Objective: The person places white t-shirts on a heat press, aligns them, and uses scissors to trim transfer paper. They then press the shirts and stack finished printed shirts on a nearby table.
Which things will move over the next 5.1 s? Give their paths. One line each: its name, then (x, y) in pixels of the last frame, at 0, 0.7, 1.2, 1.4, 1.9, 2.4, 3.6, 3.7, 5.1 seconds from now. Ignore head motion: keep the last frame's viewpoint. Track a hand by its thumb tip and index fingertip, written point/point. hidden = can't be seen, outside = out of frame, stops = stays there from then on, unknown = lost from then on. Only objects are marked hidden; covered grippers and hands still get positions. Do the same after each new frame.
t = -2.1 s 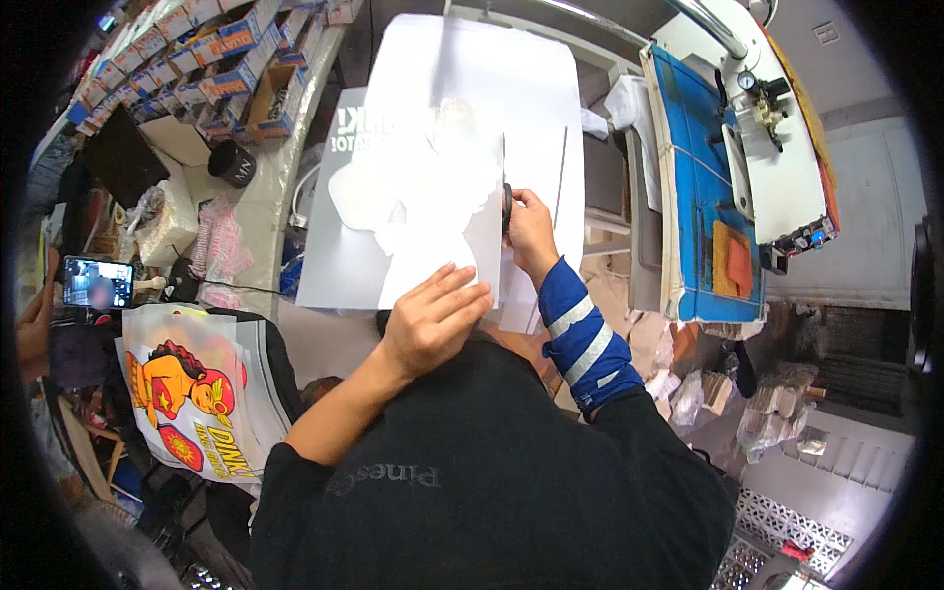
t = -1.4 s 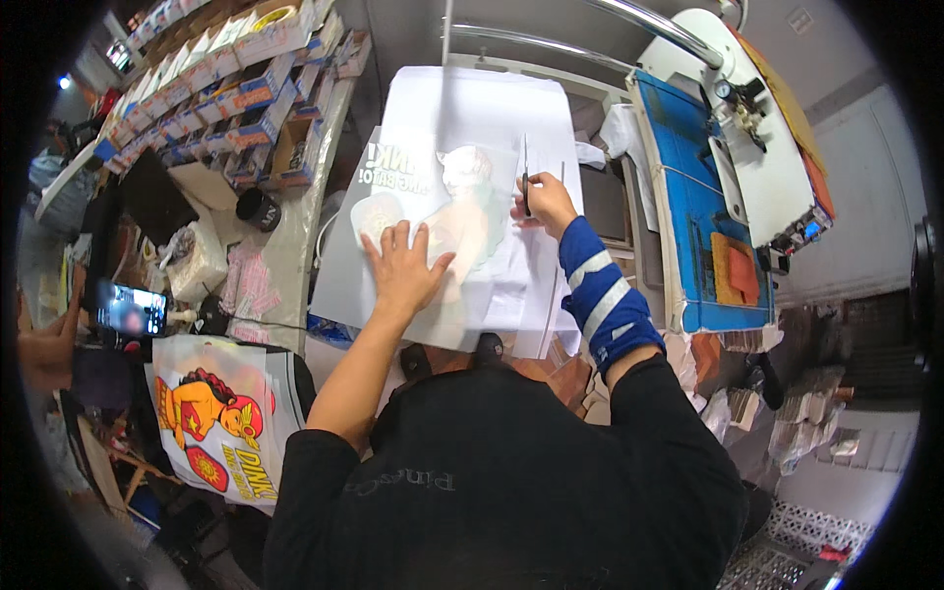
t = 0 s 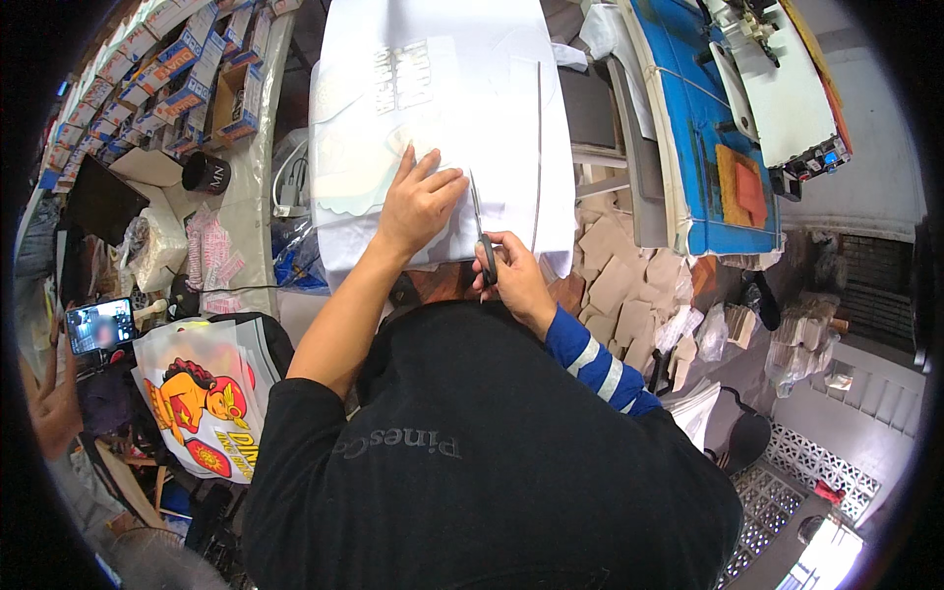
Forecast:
black-handled scissors: (482, 236) (484, 218) (484, 190) (485, 173) (498, 124) (599, 199) hidden hidden hidden
DINK! superheroine transfer sheet: (395, 133) (395, 140) (397, 151) (395, 155) (400, 153) (383, 72) (383, 72) (383, 72) (421, 179)
thin strip of transfer film: (538, 159) (538, 159) (538, 159) (538, 159) (538, 159) (538, 159) (360, 285) (359, 288) hidden
left hand: (456, 190)/(462, 182) (460, 199)/(468, 189) (456, 203)/(468, 192) (455, 212)/(466, 199) (439, 203)/(415, 158) (500, 140)/(491, 99) (334, 282)/(339, 280) (336, 279)/(342, 278) (373, 215)/(383, 109)
right hand: (479, 248)/(478, 240) (476, 225)/(476, 225) (482, 201)/(480, 197) (481, 181)/(478, 177) (491, 128)/(494, 130) (587, 219)/(597, 204) (845, 87)/(849, 82) (840, 75)/(846, 70) (507, 201)/(501, 189)

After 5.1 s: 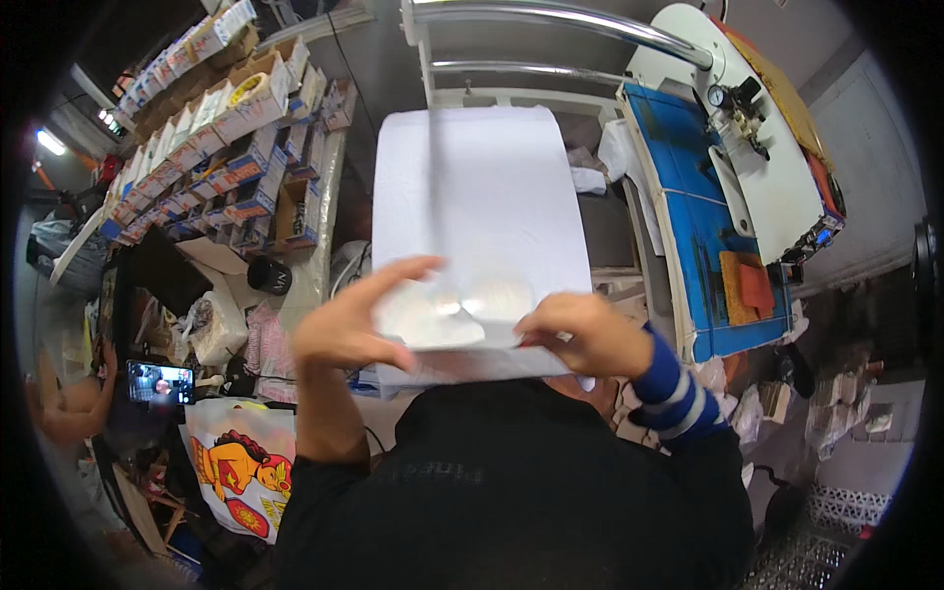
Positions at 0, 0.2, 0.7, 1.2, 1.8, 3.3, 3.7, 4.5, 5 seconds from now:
DINK! superheroine transfer sheet: (465, 322) (505, 269) (468, 240) (476, 234) (472, 229) stops
left hand: (429, 358)/(435, 270) (471, 245)/(467, 239) (422, 187)/(418, 192) (420, 313)/(418, 292) (419, 304)/(415, 281) (415, 309)/(413, 285) stops
right hand: (530, 345)/(526, 336) (610, 167)/(621, 128) (521, 283)/(525, 255) (543, 300)/(550, 279) (544, 296)/(553, 269) (545, 297)/(553, 274) stops

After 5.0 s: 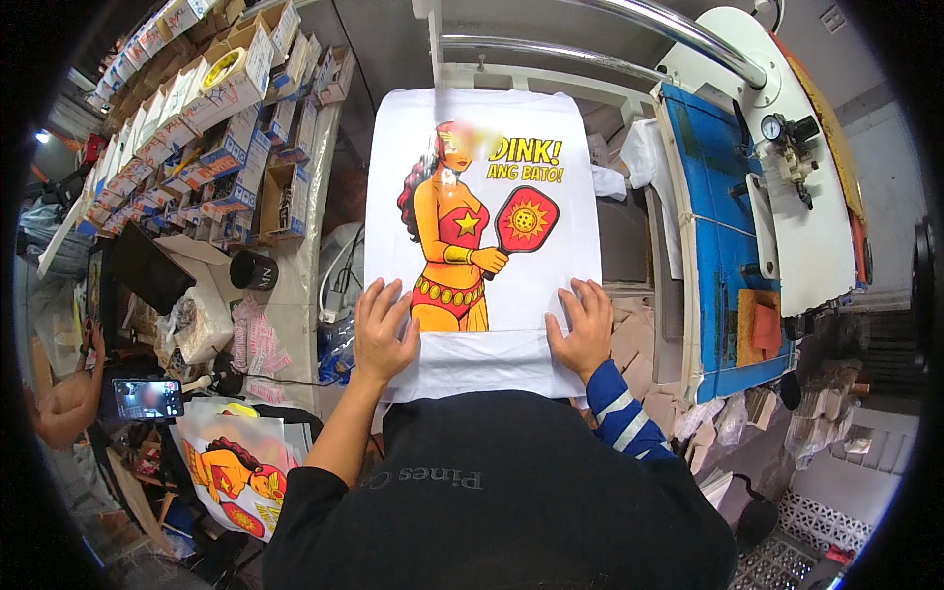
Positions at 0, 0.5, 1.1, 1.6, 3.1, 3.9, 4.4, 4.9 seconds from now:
DINK! superheroine transfer sheet: (481, 229) (481, 226) (481, 226) (481, 226) (481, 226) (478, 251) (478, 257) (490, 233)
plain white t-shirt: (481, 243) (481, 243) (481, 254) (471, 242) (479, 350) stops
left hand: (412, 322)/(408, 296) (395, 281)/(388, 264) (320, 198)/(369, 199) (273, 191)/(283, 180) (361, 302)/(361, 292) (406, 321)/(409, 309) (407, 323)/(409, 311) (413, 315)/(415, 304)
right hand: (553, 319)/(564, 293) (579, 253)/(589, 240) (642, 172)/(603, 165) (654, 174)/(636, 162) (715, 272)/(720, 267) (550, 310)/(565, 301) (552, 312)/(567, 302) (799, 311)/(802, 319)

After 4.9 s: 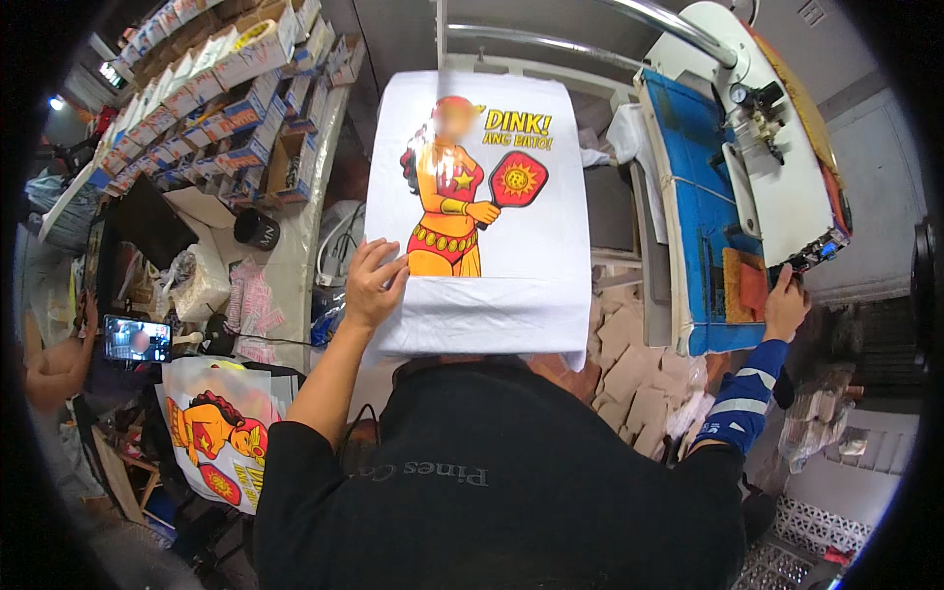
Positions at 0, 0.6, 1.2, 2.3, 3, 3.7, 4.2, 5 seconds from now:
heat press head with blue plate: (737, 199) (688, 170) (485, 181) (485, 170) (485, 170) hidden hidden hidden
white Pickleball Smash Club t-shirt: hidden hidden (695, 182) (695, 182) (749, 284) outside outside outside
left hand: (403, 271)/(405, 260) (420, 260)/(418, 247) (332, 334)/(331, 329) (639, 312)/(637, 308) (685, 374)/(661, 368) outside outside outside
right hand: (782, 267)/(787, 278) (714, 259)/(743, 266) (500, 251)/(598, 167) (748, 248)/(747, 248) (827, 194)/(819, 176) outside outside outside

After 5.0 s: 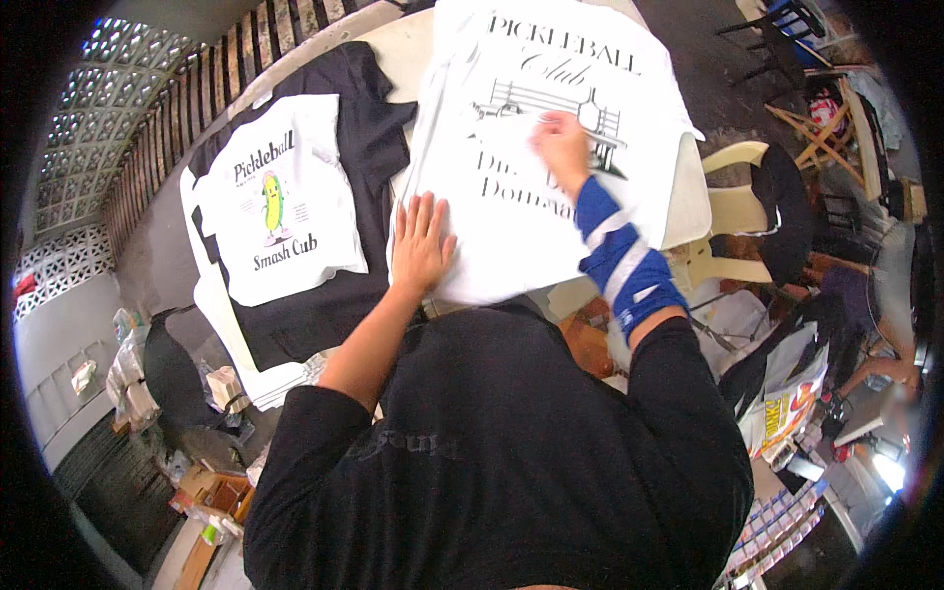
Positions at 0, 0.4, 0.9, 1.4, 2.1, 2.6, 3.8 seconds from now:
translucent transfer backing film: (553, 106) (563, 122) (603, 154) (602, 152) (602, 139) (522, 144) (514, 165)
left hand: (451, 237)/(442, 200) (445, 175)/(447, 144) (447, 179)/(457, 150) (441, 251)/(450, 222) (445, 255)/(457, 223) (413, 248)/(411, 219) (445, 245)/(465, 217)
right hand: (542, 126)/(544, 115) (602, 88)/(603, 80) (642, 99)/(639, 97) (635, 94)/(632, 93) (646, 86)/(638, 84) (491, 187)/(492, 177) (490, 215)/(496, 192)

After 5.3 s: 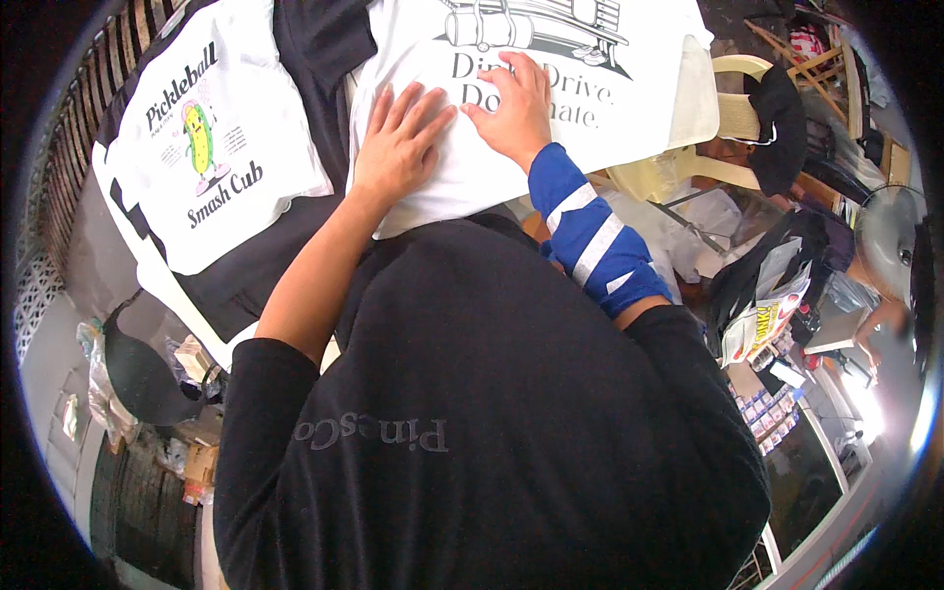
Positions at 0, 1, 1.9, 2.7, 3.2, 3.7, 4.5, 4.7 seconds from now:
white Dink Drive Dominate t-shirt: (528, 47) (528, 47) (528, 47) (528, 47) (528, 47) (536, 44) (618, 124) (671, 213)
translucent transfer backing film: (538, 35) (538, 35) (542, 31) (543, 35) (670, 16) (721, 200) (621, 314) (638, 290)
left hand: (428, 144)/(454, 108) (426, 133)/(452, 101) (443, 84)/(426, 90) (436, 80)/(433, 76) (420, 156)/(413, 111) outside (627, 87)/(616, 79) (646, 204)/(649, 198)
right hand: (468, 107)/(480, 79) (473, 94)/(481, 70) (480, 103)/(483, 81) (490, 86)/(493, 75) (718, 8)/(716, 2) (717, 275)/(715, 275) (568, 320)/(565, 316) (572, 291)/(569, 294)

